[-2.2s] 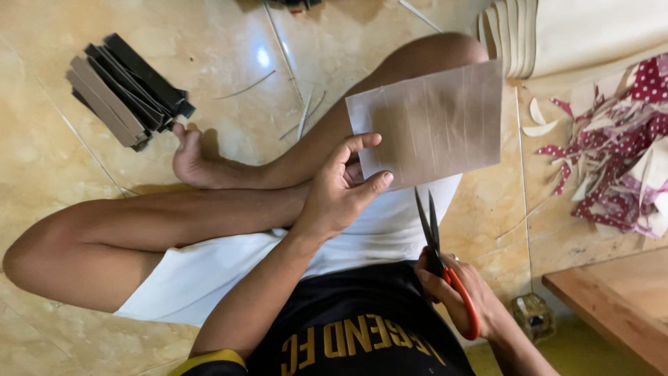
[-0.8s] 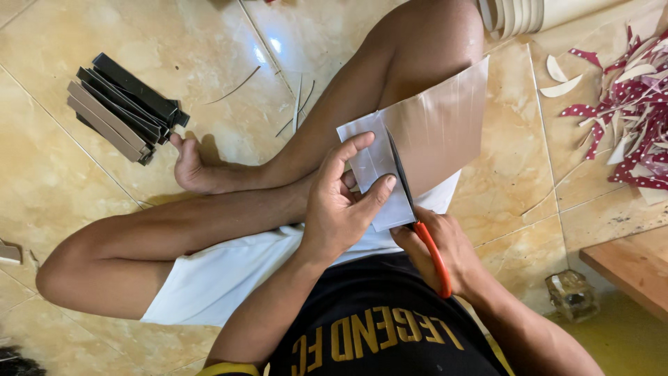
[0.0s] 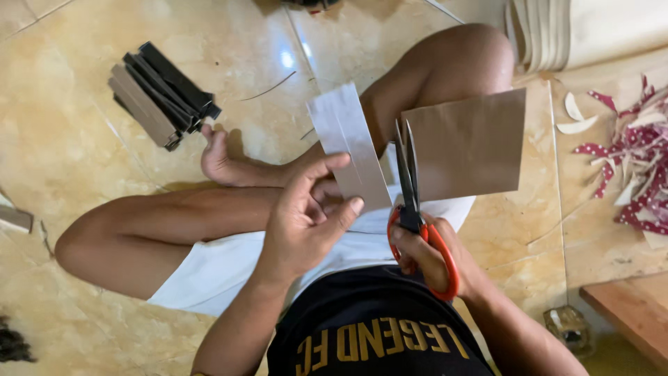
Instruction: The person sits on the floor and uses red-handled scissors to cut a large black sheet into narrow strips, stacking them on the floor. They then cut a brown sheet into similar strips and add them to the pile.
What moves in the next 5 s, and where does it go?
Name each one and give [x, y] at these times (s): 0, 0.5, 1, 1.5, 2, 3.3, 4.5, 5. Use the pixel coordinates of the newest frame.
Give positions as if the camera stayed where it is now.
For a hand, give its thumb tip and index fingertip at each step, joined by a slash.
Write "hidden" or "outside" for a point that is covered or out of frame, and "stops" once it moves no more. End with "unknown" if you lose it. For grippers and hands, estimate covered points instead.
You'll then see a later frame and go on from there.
red-handled scissors: [412, 219] [369, 209] [373, 203] [368, 174] [364, 167] [472, 207] [452, 244] [444, 234]
brown sheet: [463, 144] [463, 144] [463, 144] [463, 144] [463, 144] [463, 144] [450, 138] [450, 158]
brown strip: [349, 149] [284, 81] [267, 86] [289, 119] [284, 163] [143, 105] stops
left hand: [361, 206]/[350, 159] [321, 170]/[285, 95] [304, 163]/[262, 84] [310, 153]/[266, 80] [298, 143]/[258, 77] [396, 181]/[399, 153] [429, 192]/[425, 142] [424, 182]/[419, 134]
right hand: [397, 231]/[400, 241] [339, 219]/[355, 192] [349, 207]/[360, 211] [341, 196]/[350, 186] [339, 193]/[343, 193] [450, 215]/[448, 226] [433, 249]/[439, 259] [425, 240]/[433, 255]

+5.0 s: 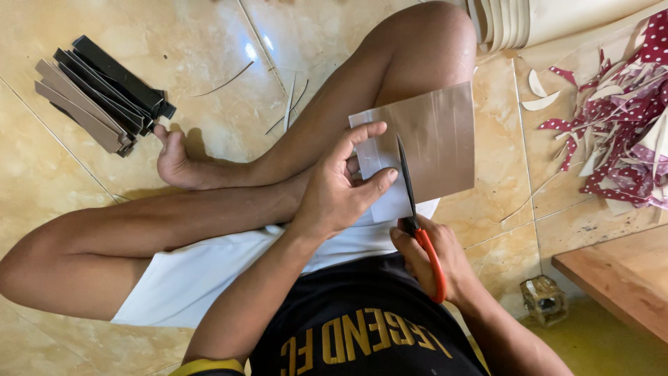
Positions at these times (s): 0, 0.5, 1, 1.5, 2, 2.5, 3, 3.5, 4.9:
red-handled scissors: [415, 225] [411, 221] [407, 199] [382, 243] [312, 194] [310, 184] [285, 162] [292, 170] [287, 176]
brown sheet: [414, 149] [401, 159] [407, 159] [417, 118] stops
brown strip: hidden hidden hidden [242, 109] [87, 91] [29, 111] [32, 145] [39, 170] [41, 227]
left hand: [392, 175]/[383, 127] [386, 180]/[374, 132] [384, 185]/[374, 135] [288, 164]/[263, 111] [238, 157]/[172, 80] [217, 150]/[144, 80] [207, 144]/[129, 71] [184, 130]/[108, 66] [181, 142]/[211, 120]
right hand: [397, 233]/[406, 246] [391, 227]/[399, 240] [394, 214]/[398, 227] [382, 256]/[372, 274] [280, 214]/[293, 183] [289, 197]/[308, 201] [263, 186]/[268, 177] [271, 194]/[277, 191] [266, 197]/[276, 201]

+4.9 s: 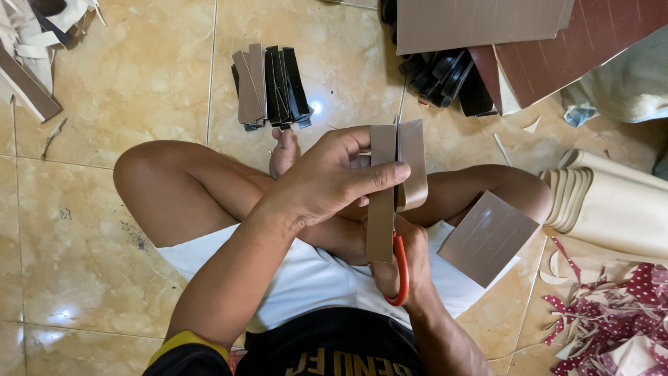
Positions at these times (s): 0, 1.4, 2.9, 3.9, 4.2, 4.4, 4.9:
red-handled scissors: [397, 225] [393, 256] [558, 269] [404, 232] [404, 225] stops
brown sheet: [487, 239] [487, 239] [487, 239] [426, 112] [421, 110] [424, 111] [422, 119]
brown strip: [386, 186] [245, 75] [269, 76] stops
left hand: [403, 171]/[407, 165] [246, 45]/[248, 45] [354, 122]/[356, 97] [407, 166]/[414, 100] [406, 166]/[410, 99] [405, 167]/[412, 98] [410, 148]/[408, 88]
right hand: [373, 229]/[371, 236] [377, 257]/[379, 278] [527, 255]/[534, 263] [383, 239]/[387, 218] [379, 221]/[387, 206] [383, 221]/[387, 220] [385, 221]/[388, 229]

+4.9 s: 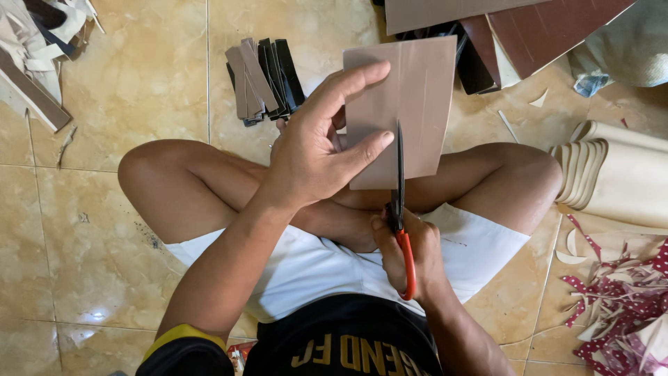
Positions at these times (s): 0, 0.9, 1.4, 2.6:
red-handled scissors: [400, 219] [398, 209] [407, 189] [408, 234]
brown sheet: [399, 113] [384, 145] [397, 153] [496, 213]
left hand: [391, 144]/[382, 81] [381, 140]/[379, 86] [379, 187]/[380, 140] [397, 167]/[401, 112]
right hand: [378, 218]/[383, 226] [377, 219]/[378, 227] [381, 197]/[382, 205] [392, 246]/[393, 228]

